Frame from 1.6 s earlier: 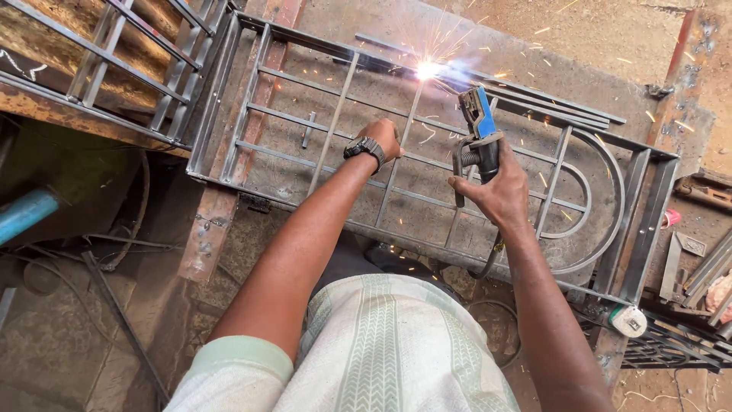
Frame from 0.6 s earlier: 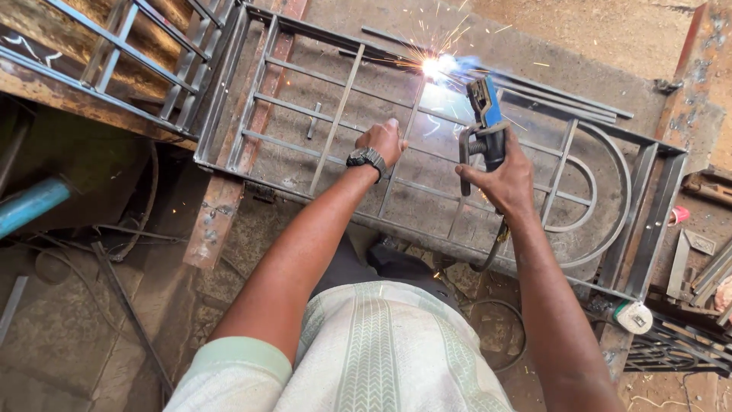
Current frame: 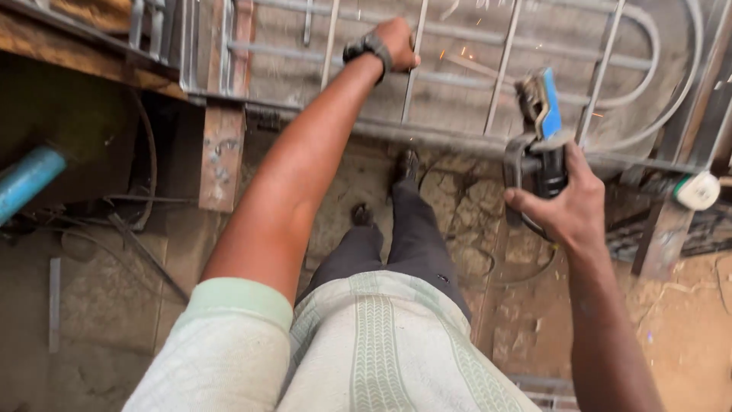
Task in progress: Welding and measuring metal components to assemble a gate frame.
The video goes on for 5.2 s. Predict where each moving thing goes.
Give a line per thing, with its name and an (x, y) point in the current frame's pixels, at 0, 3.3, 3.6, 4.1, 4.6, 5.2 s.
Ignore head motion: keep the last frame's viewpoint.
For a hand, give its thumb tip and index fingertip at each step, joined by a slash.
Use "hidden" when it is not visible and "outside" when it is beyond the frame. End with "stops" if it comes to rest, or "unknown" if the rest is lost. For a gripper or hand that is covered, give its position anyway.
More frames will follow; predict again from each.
blue and black welding electrode holder: (544, 135) outside (705, 228) (698, 221) hidden hidden
white and green tape measure: (697, 190) (697, 190) (697, 190) (697, 190) (729, 179) outside
short steel crossbar: (503, 63) (503, 63) (503, 63) outside outside outside
left hand: (418, 58)/(407, 52) (430, 42)/(413, 33) (467, 24)/outside (516, 15)/outside (523, 16)/outside (529, 19)/outside
right hand: (510, 188)/(547, 135) outside (709, 210)/(710, 211) (692, 207)/(695, 209) (663, 181)/(691, 182) (731, 144)/outside

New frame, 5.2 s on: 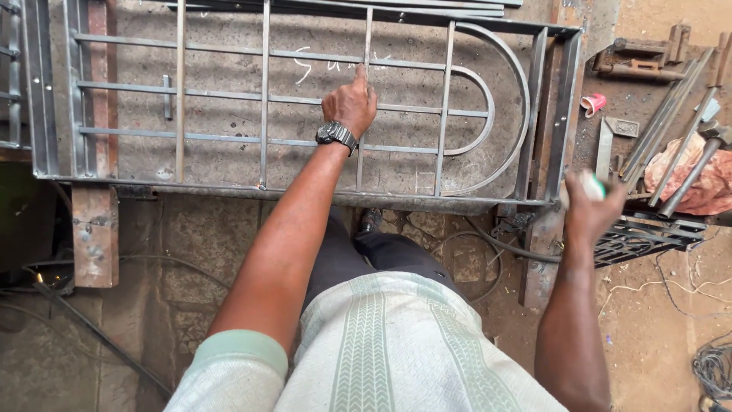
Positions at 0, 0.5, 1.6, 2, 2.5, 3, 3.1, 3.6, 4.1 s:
white and green tape measure: (587, 187) (465, 78) (456, 10) (448, 4) (453, 6) (451, 5) (454, 7) (560, 34) (540, 25)
right hand: (568, 176)/(595, 178) (459, 107)/(450, 92) (448, 43)/(453, 29) (438, 43)/(444, 31) (440, 45)/(446, 31) (440, 43)/(446, 30) (443, 44)/(449, 33) (537, 66)/(545, 55) (512, 54)/(519, 43)

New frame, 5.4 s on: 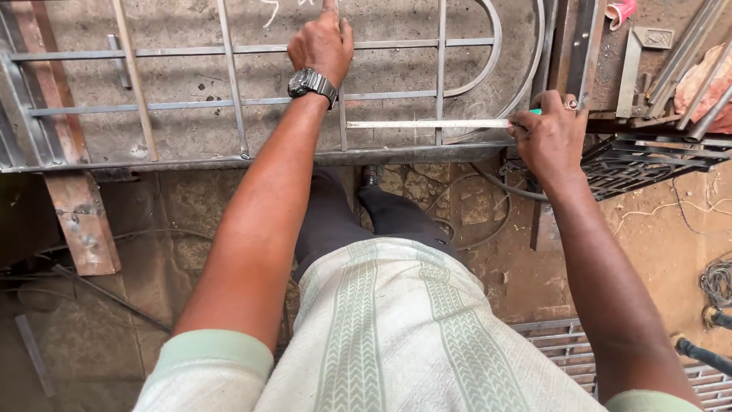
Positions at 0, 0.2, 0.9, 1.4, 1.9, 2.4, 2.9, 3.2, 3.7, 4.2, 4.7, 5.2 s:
blue and black welding electrode holder: hidden hidden hidden hidden hidden hidden hidden hidden (612, 187) (649, 179) outside outside
white and green tape measure: (533, 118) (537, 116) (437, 121) (425, 121) (427, 124) (622, 133) (594, 122) (587, 116) stops
short steel crossbar: (341, 63) (344, 59) (352, 61) (354, 61) (355, 50) (338, 35) (339, 41) (337, 49) (341, 44) stops
left hand: (342, 20)/(335, 17) (344, 19)/(337, 23) (360, 28)/outside (359, 26)/outside (360, 30)/(344, 3) (347, 23)/(335, 2) (347, 30)/(336, 5) (346, 40)/(331, 8) stops
right hand: (511, 130)/(517, 124) (515, 129)/(519, 122) (420, 134)/(425, 125) (410, 135)/(413, 127) (413, 138)/(414, 128) (599, 130)/(601, 119) (608, 113)/(610, 104) (602, 148)/(621, 161) (607, 196)/(610, 194) (632, 192)/(662, 153) (407, 62)/outside (387, 63)/outside

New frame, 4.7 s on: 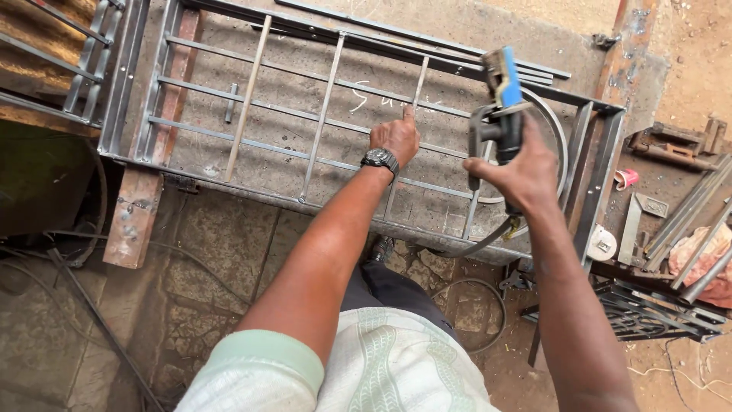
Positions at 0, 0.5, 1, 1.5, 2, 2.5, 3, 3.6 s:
blue and black welding electrode holder: (506, 105) (482, 106) (482, 104) (480, 105) (479, 103) (484, 103) (483, 104) (501, 104)
left hand: (413, 130)/(406, 104) (411, 131)/(406, 106) (411, 130)/(405, 104) (410, 130)/(404, 108) (409, 131)/(404, 129) (410, 130)/(405, 106) stops
right hand: (469, 164)/(517, 119) (450, 160)/(500, 109) (449, 159)/(496, 108) (449, 160)/(497, 109) (448, 160)/(495, 108) (451, 159)/(493, 108) (452, 158)/(495, 109) (461, 160)/(502, 114)

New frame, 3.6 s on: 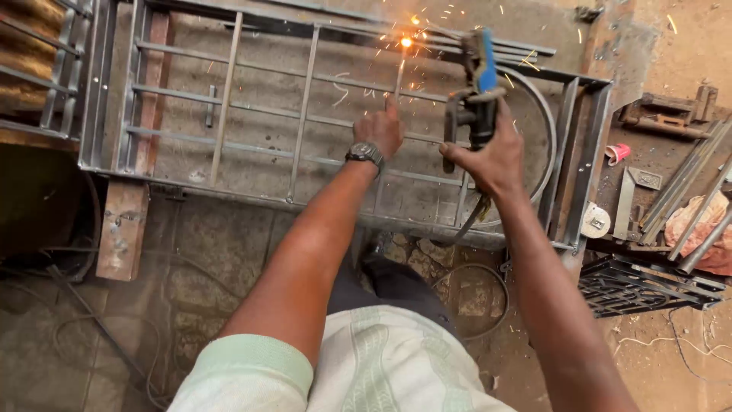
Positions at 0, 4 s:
blue and black welding electrode holder: (482, 86) (406, 293)
short steel crossbar: (391, 128) (375, 149)
left hand: (395, 119)/(389, 94) (389, 103)/(382, 109)
right hand: (444, 148)/(484, 96) (377, 341)/(424, 285)

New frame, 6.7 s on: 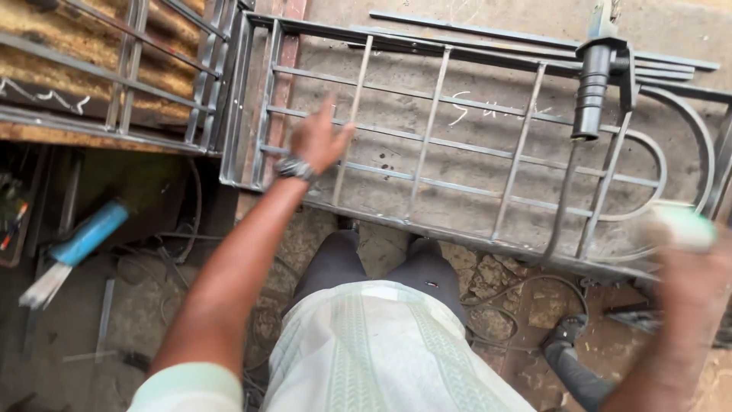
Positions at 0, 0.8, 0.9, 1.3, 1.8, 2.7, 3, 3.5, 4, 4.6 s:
white and green tape measure: (679, 227) (618, 145) (611, 135) (584, 99) (509, 65) (508, 65) (508, 68) (586, 203) (556, 240) (554, 240)
short steel crossbar: (352, 120) (375, 128) (376, 130) (383, 130) (383, 131) (381, 131) (381, 132) (376, 132) (366, 145) (365, 147)
left hand: (351, 125)/(332, 94) (379, 120)/(372, 100) (380, 122)/(373, 101) (387, 122)/(381, 102) (386, 121)/(382, 102) (385, 120)/(381, 102) (386, 120)/(381, 105) (378, 120)/(371, 104) (373, 120)/(367, 112) (370, 116)/(364, 102)

